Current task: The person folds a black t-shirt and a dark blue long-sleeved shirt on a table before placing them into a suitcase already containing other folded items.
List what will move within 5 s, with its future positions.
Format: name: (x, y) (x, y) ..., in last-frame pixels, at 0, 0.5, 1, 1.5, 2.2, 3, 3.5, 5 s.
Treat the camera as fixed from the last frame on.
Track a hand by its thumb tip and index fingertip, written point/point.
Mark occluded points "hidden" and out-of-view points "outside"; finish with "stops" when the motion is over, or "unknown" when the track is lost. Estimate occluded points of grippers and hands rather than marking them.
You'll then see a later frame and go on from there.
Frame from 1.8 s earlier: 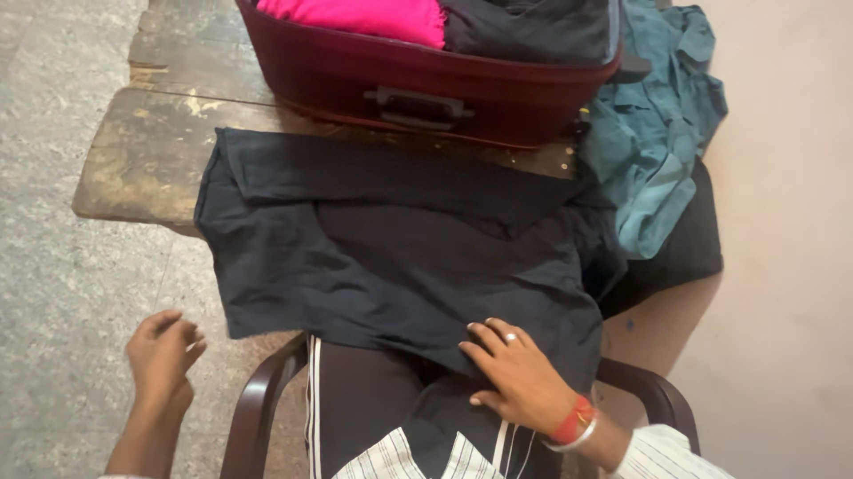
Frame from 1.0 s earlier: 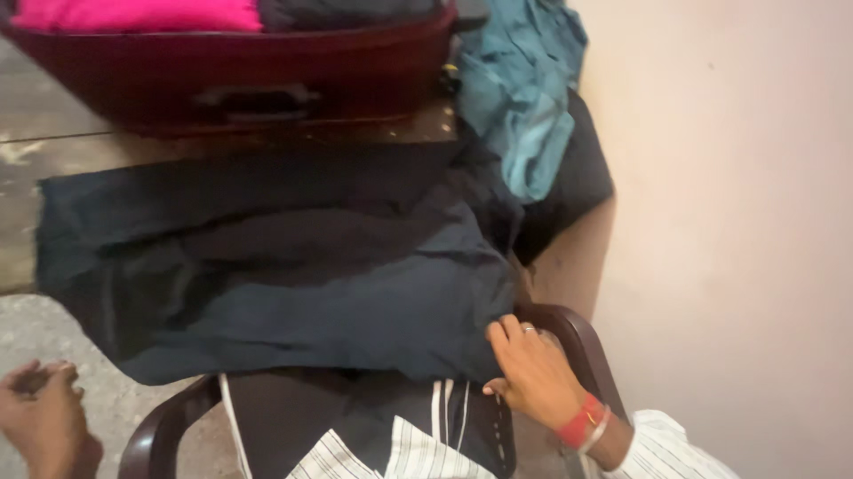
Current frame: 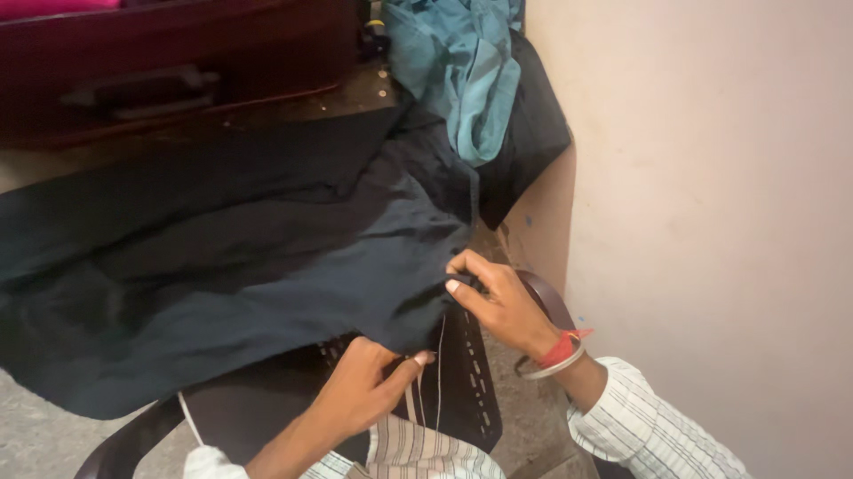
dark blue long-sleeved shirt: (240, 259) (238, 263) (235, 267) (225, 272) (208, 279) (237, 275) (235, 272) (240, 260)
left hand: (422, 359)/(415, 371) (412, 354)/(381, 286) (383, 388)/(373, 353) outside/(433, 410) outside/(354, 382) (30, 390)/(56, 366) (118, 387)/(71, 343) (122, 398)/(99, 361)
right hand: (451, 284)/(455, 278) (461, 272)/(470, 258) (471, 281)/(474, 276) (451, 382)/(419, 337) (395, 422)/(367, 377) (353, 351)/(345, 308) (370, 331)/(371, 315) (404, 266)/(398, 250)

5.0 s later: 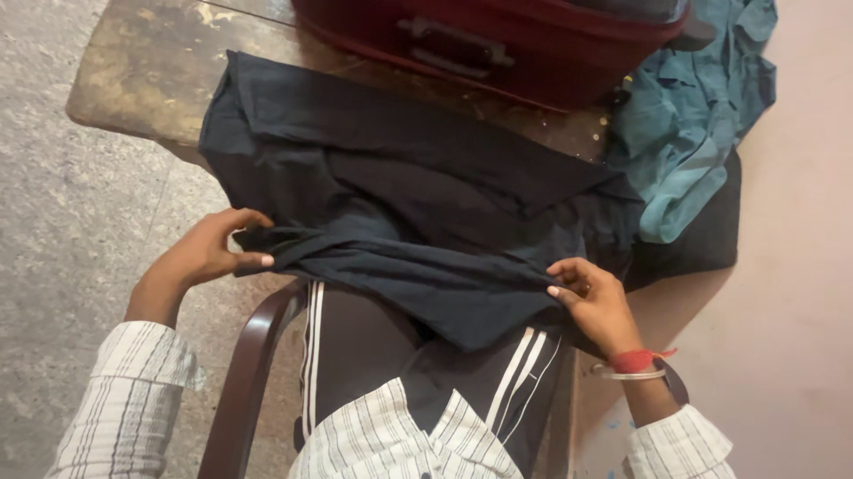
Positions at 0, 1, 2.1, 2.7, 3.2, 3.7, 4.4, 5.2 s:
dark blue long-sleeved shirt: (420, 206) (417, 213) (423, 184) (425, 176) (422, 184) (418, 185) (406, 183) (429, 160)
left hand: (271, 263)/(267, 223) (205, 207)/(210, 195) (251, 207)/(261, 192) (259, 113)/(227, 108) (302, 212)/(260, 181) (214, 192)/(209, 183) (358, 159)/(352, 124) (359, 131)/(354, 90)
right hand: (550, 289)/(551, 272) (556, 285)/(560, 271) (557, 272)/(562, 266) (564, 207)/(583, 196) (572, 270)/(596, 258) (582, 264)/(585, 264) (601, 265)/(604, 273) (628, 189)/(673, 157)

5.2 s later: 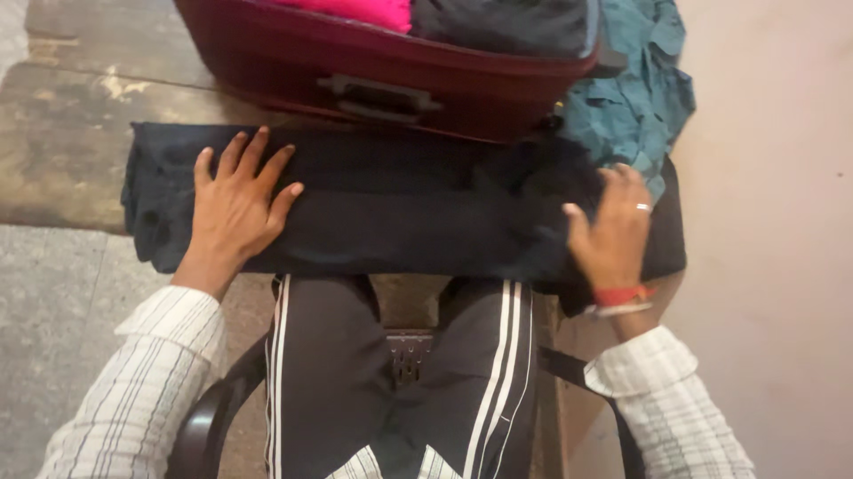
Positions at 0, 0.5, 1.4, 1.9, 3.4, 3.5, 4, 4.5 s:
dark blue long-sleeved shirt: (373, 206) (360, 197) (355, 185) (351, 190) (363, 193) (364, 192) (423, 201) (439, 206)
left hand: (297, 187)/(286, 147) (321, 175)/(307, 132) (155, 246)/(109, 214) (255, 202)/(244, 167) (180, 155)/(88, 138) (172, 161)/(136, 168) (351, 181)/(312, 125) (391, 244)/(385, 187)
right hand: (569, 207)/(605, 173) (430, 207)/(447, 164) (395, 201)/(402, 158) (397, 200)/(404, 157) (457, 189)/(481, 154) stops

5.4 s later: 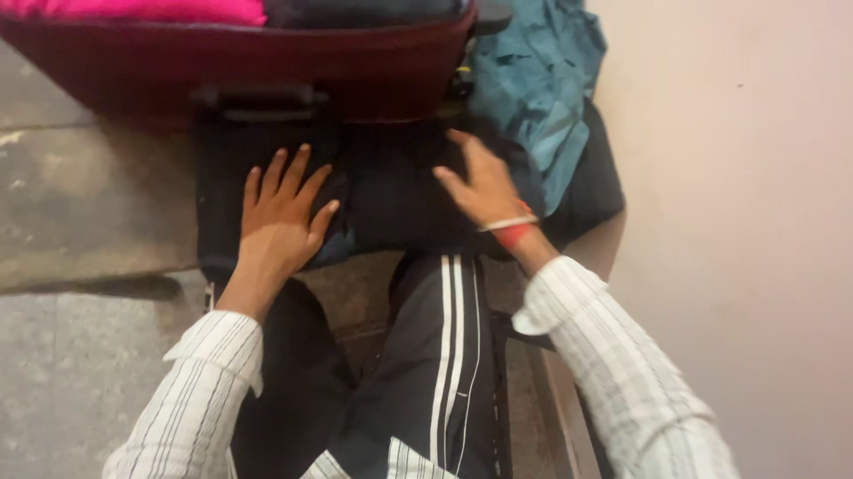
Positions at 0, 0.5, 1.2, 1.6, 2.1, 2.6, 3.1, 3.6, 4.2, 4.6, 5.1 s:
dark blue long-sleeved shirt: (367, 189) (361, 197) (335, 205) (213, 224) (206, 226) (222, 276) (280, 237) (299, 224) (294, 227) (305, 225) (302, 223)
left hand: (333, 204)/(325, 165) (338, 222)/(323, 174) (459, 251)/(466, 228) (173, 258)/(160, 254) (203, 268)/(173, 275) (178, 308)/(180, 296) (210, 207)/(174, 181) (268, 188)/(212, 165) (322, 225)/(289, 173) (317, 229)/(295, 180) (273, 326)/(232, 307)
right hand: (442, 172)/(455, 135) (510, 176)/(525, 146) (431, 132)/(434, 107) (187, 100)/(189, 83) (191, 130)/(187, 104) (267, 177)/(278, 141) (358, 225)/(377, 207) (361, 197)/(378, 182) (316, 207)/(330, 149) (339, 186)/(347, 139) (426, 254)/(438, 237)

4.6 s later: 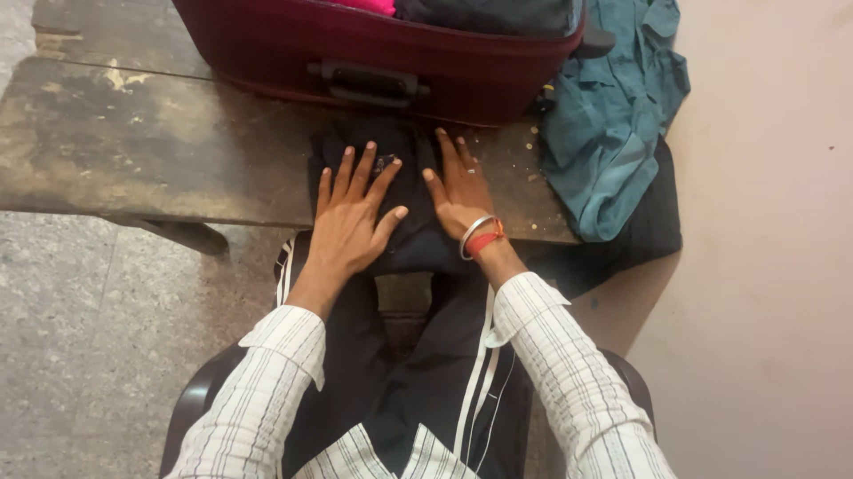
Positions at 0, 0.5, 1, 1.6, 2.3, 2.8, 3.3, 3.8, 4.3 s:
dark blue long-sleeved shirt: (393, 202) (393, 200) (394, 207) (392, 212) (396, 203) (392, 218) outside outside outside
left hand: (403, 208)/(393, 159) (346, 290)/(315, 264) (326, 288)/(313, 258) (308, 277)/(301, 247) (361, 174)/(326, 130) (338, 221)/(316, 186) outside outside outside
right hand: (426, 172)/(442, 131) (496, 254)/(508, 240) (454, 286)/(476, 274) (471, 280)/(492, 262) (452, 182)/(472, 153) (444, 217)/(466, 217) (489, 27)/outside outside outside

